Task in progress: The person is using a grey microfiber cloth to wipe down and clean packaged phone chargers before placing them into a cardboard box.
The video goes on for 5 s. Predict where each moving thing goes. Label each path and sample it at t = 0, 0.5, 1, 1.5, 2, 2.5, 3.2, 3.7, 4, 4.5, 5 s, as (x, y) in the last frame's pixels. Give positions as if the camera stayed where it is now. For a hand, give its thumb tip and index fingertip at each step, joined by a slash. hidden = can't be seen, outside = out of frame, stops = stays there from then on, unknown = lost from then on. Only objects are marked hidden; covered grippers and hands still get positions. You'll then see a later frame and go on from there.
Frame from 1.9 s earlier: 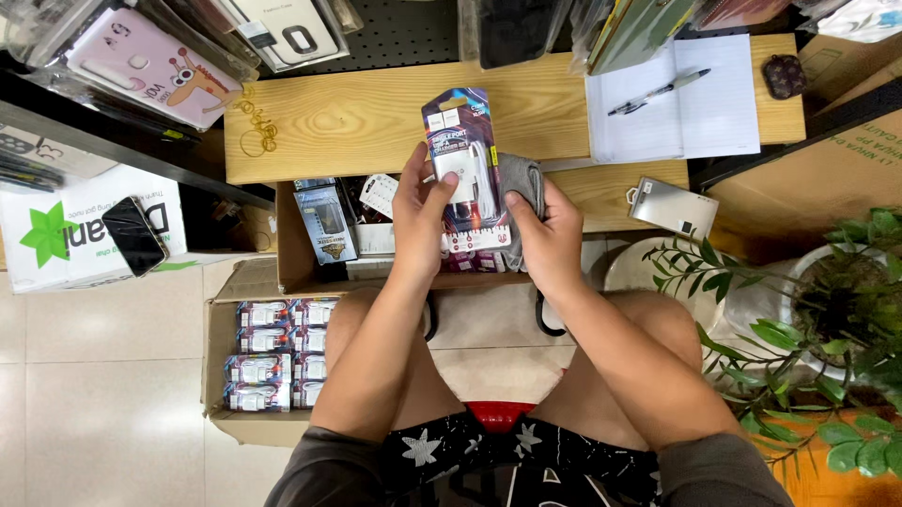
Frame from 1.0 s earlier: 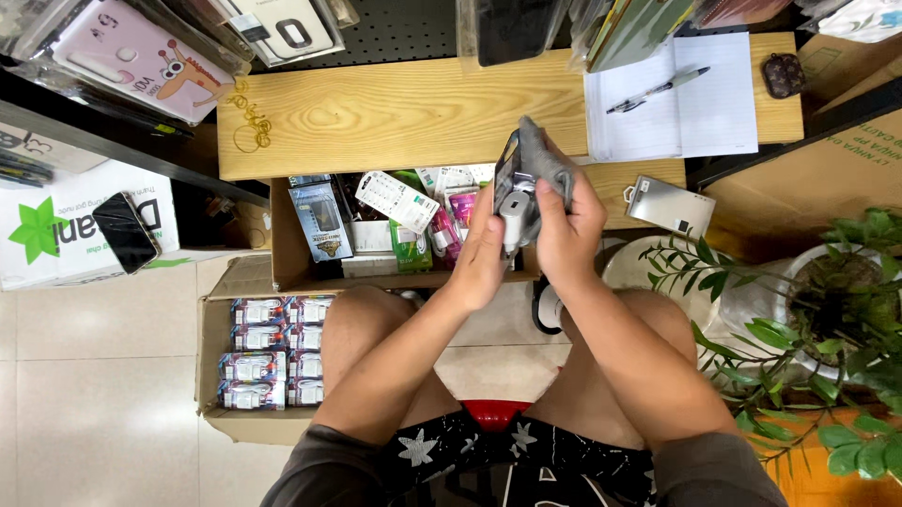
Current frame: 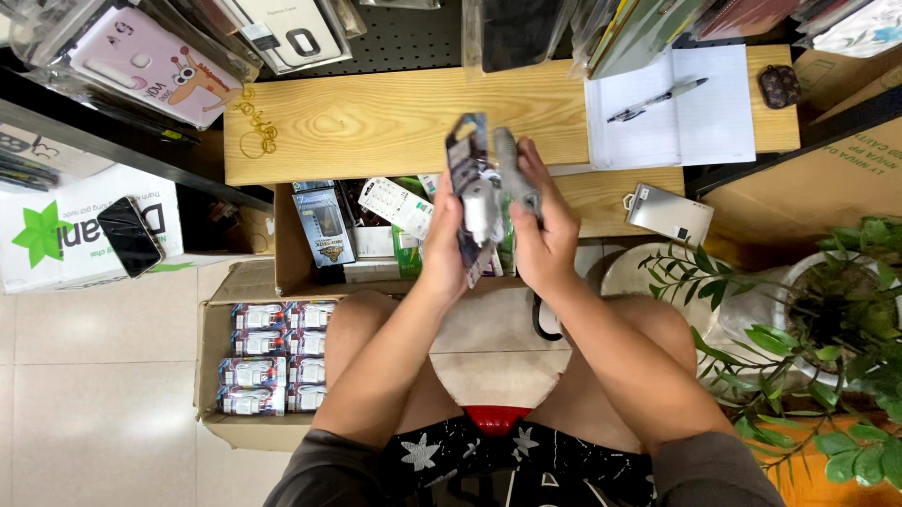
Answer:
charger blister pack with red icons: (475, 200) (435, 178) (396, 168) (469, 193) (500, 209) (498, 227) (417, 182) (472, 203) (431, 180) (379, 172) (417, 176)
grey microfiber cloth: (514, 176) (462, 238) (449, 250) (525, 184) (524, 203) (508, 201) (469, 224) (480, 198) (451, 233) (429, 268) (530, 203)
left hand: (448, 186)/(474, 146) (397, 198)/(456, 174) (350, 170)/(407, 139) (451, 192)/(467, 145) (484, 222)/(500, 168) (473, 211)/(494, 177) (371, 177)/(433, 148) (438, 183)/(489, 167) (395, 195)/(456, 171) (330, 169)/(391, 139) (369, 163)/(434, 139)
right hand: (518, 198)/(514, 159) (440, 279)/(424, 250) (442, 280)/(422, 262) (535, 195)/(531, 171) (538, 200)/(527, 187) (518, 207)/(508, 187) (485, 241)/(473, 221) (472, 234)/(461, 203) (439, 283)/(420, 251) (438, 307)/(410, 282) (557, 178)/(543, 183)

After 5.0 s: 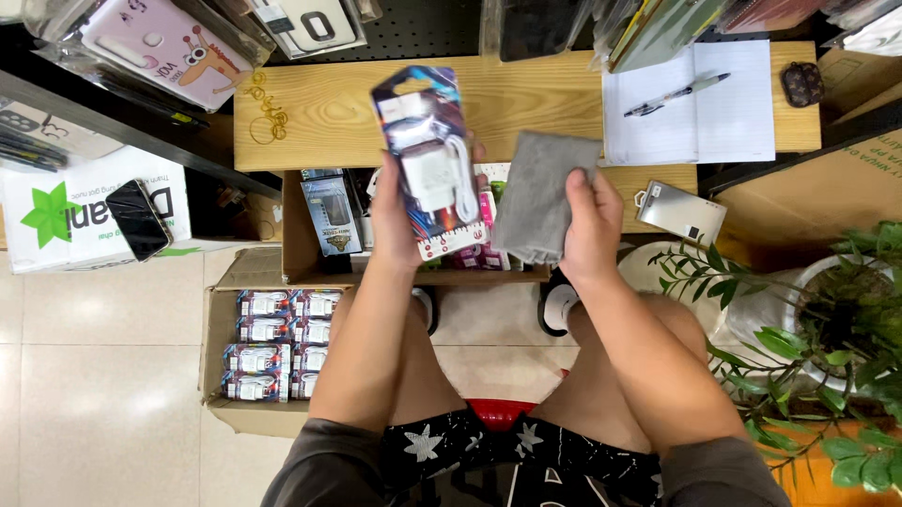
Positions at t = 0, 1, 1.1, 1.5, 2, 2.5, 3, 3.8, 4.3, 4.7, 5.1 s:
charger blister pack with red icons: (430, 163) (387, 152) (398, 160) (443, 194) (298, 281) (259, 340) (256, 328) (260, 326) (256, 327) (257, 326) (267, 307)
grey microfiber cloth: (544, 194) (598, 158) (600, 157) (588, 153) (533, 183) (540, 206) (549, 227) (571, 231) (566, 230) stops
left hand: (382, 149)/(449, 126) (330, 139)/(400, 107) (344, 140)/(414, 128) (402, 158)/(448, 156) (258, 305)/(254, 284) (255, 339)/(238, 357) (259, 323)/(237, 326) (266, 343)/(245, 318) (267, 340)/(242, 319) (266, 346)/(245, 317) (260, 334)/(240, 320)
right hand: (572, 170)/(557, 175) (616, 134)/(613, 129) (617, 132)/(615, 123) (607, 129)/(599, 120) (536, 165)/(545, 150) (539, 189)/(545, 165) (542, 215)/(555, 193) (572, 216)/(579, 203) (567, 217)/(573, 205) stops

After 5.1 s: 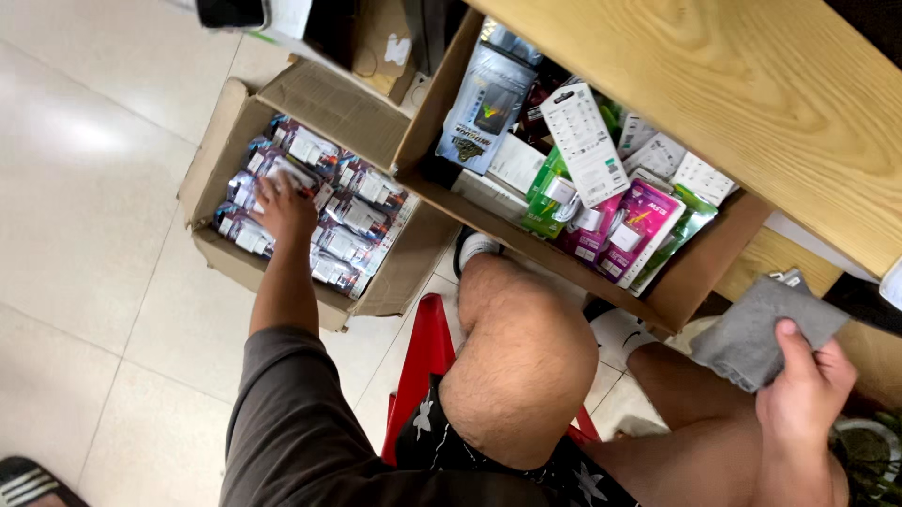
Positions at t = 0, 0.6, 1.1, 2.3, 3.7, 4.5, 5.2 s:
grey microfiber cloth: (765, 331) (766, 347) (846, 367) (871, 357) (887, 375) outside outside
charger blister pack with teal icons: hidden hidden hidden hidden (614, 147) outside outside
left hand: (298, 199)/(277, 167) (350, 167)/(320, 151) (587, 198)/(566, 178) (581, 225)/(559, 158) (569, 147)/(581, 126) outside outside
right hand: (784, 323)/(796, 308) (787, 344)/(793, 334) (870, 358)/(868, 353) (889, 344)/(889, 354) (901, 358)/(897, 379) outside outside

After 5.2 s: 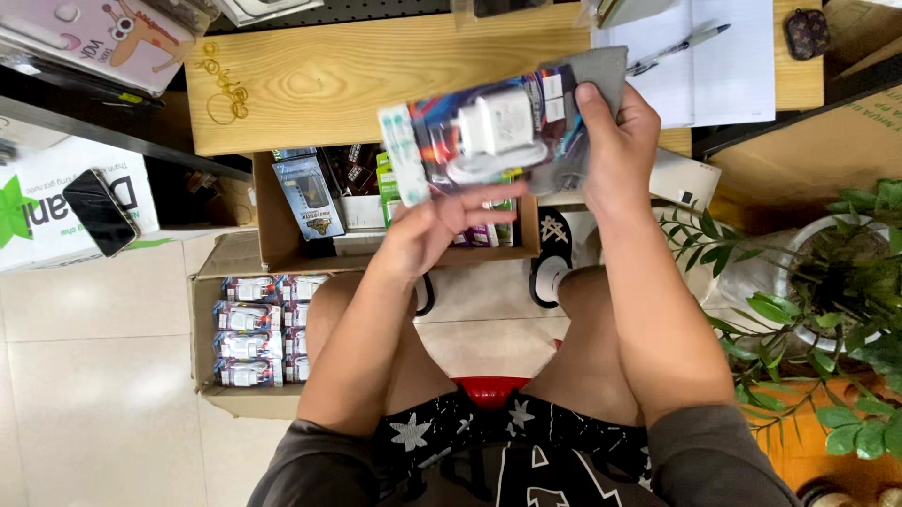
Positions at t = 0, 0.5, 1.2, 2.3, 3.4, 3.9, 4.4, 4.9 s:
grey microfiber cloth: (588, 106) (604, 98) (501, 162) (520, 193) (474, 182) (426, 248) (447, 226) (543, 136)
charger blister pack with teal icons: (482, 135) (487, 201) (476, 172) (472, 160) (462, 178) (362, 135) (370, 140) (455, 159)
left hand: (437, 207)/(485, 152) (461, 170)/(485, 136) (467, 183)/(481, 126) (460, 184)/(463, 118) (428, 161)/(472, 147) (305, 130)/(367, 76) (313, 130)/(384, 75) (407, 146)/(449, 117)
right hand: (583, 89)/(578, 91) (642, 74)/(618, 65) (497, 176)/(494, 160) (546, 182)/(526, 180) (460, 211)/(444, 188) (414, 268)/(392, 261) (440, 239)/(413, 236) (566, 113)/(550, 135)

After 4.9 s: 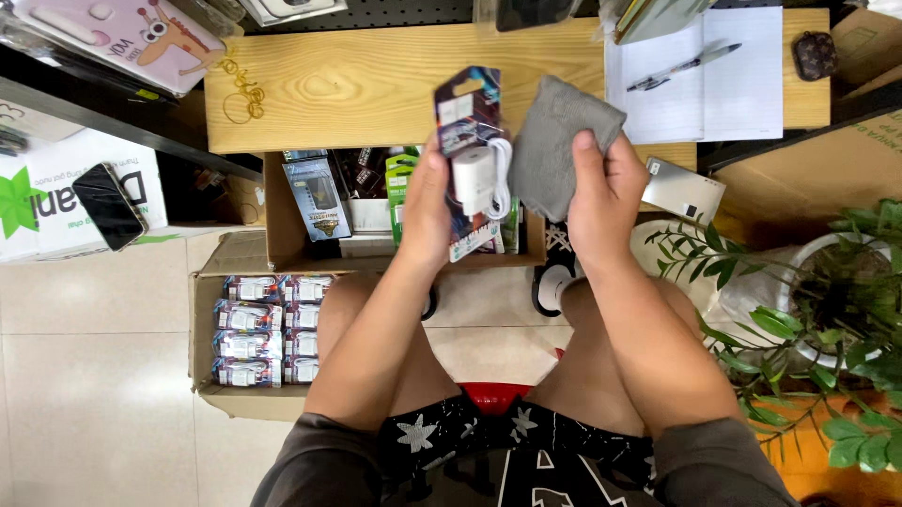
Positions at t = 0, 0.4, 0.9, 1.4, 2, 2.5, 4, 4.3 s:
grey microfiber cloth: (562, 145) (529, 162) (560, 140) (469, 208) (470, 221) (442, 238) (511, 208) (515, 208)
charger blister pack with teal icons: (474, 165) (473, 159) (477, 168) (443, 155) (444, 160) (413, 151) (433, 171) (445, 176)
left hand: (428, 150)/(468, 123) (419, 178)/(460, 136) (432, 155)/(460, 118) (399, 164)/(465, 135) (425, 166)/(407, 102) (364, 144)/(376, 91) (375, 134)/(425, 129) (392, 139)/(440, 144)
right hand: (587, 123)/(569, 144) (529, 176)/(521, 191) (563, 161)/(556, 121) (454, 253)/(433, 225) (486, 217)/(470, 187) (445, 240)/(433, 222) (505, 188)/(522, 183) (510, 189)/(528, 183)

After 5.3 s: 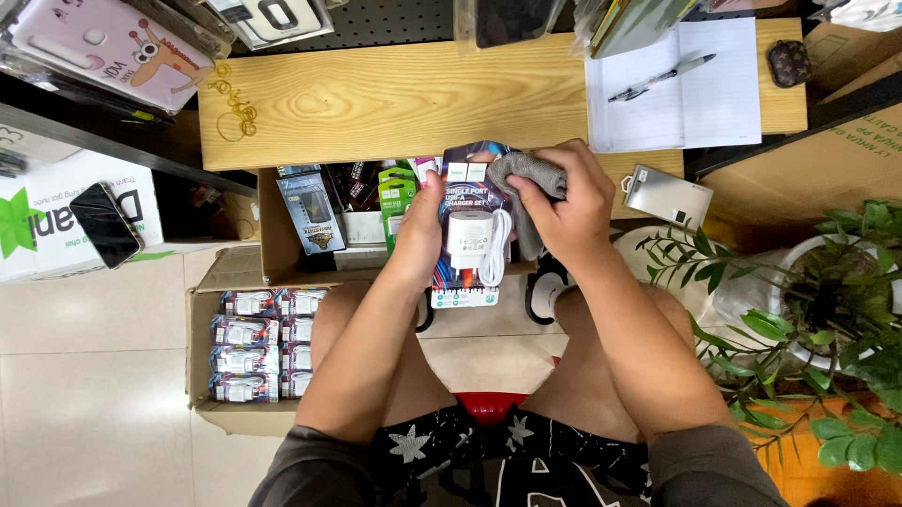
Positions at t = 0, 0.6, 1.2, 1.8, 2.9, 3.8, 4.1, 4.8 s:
grey microfiber cloth: (527, 190) (531, 207) (526, 201) (537, 194) (517, 208) (564, 158) (505, 178) (493, 202)
charger blister pack with teal icons: (472, 227) (464, 250) (486, 266) (478, 261) (474, 250) (450, 230) (465, 249) (473, 244)
left hand: (432, 167)/(477, 185) (457, 181)/(513, 175) (488, 196)/(519, 201) (479, 191)/(520, 210) (479, 179)/(487, 192) (421, 166)/(482, 177) (458, 159)/(499, 175) (453, 184)/(493, 143)
right hand: (513, 172)/(540, 159) (511, 193)/(530, 178) (508, 198)/(532, 172) (522, 188)/(547, 171) (506, 194)/(515, 175) (571, 135)/(583, 136) (470, 210)/(473, 198) (477, 220)/(482, 210)

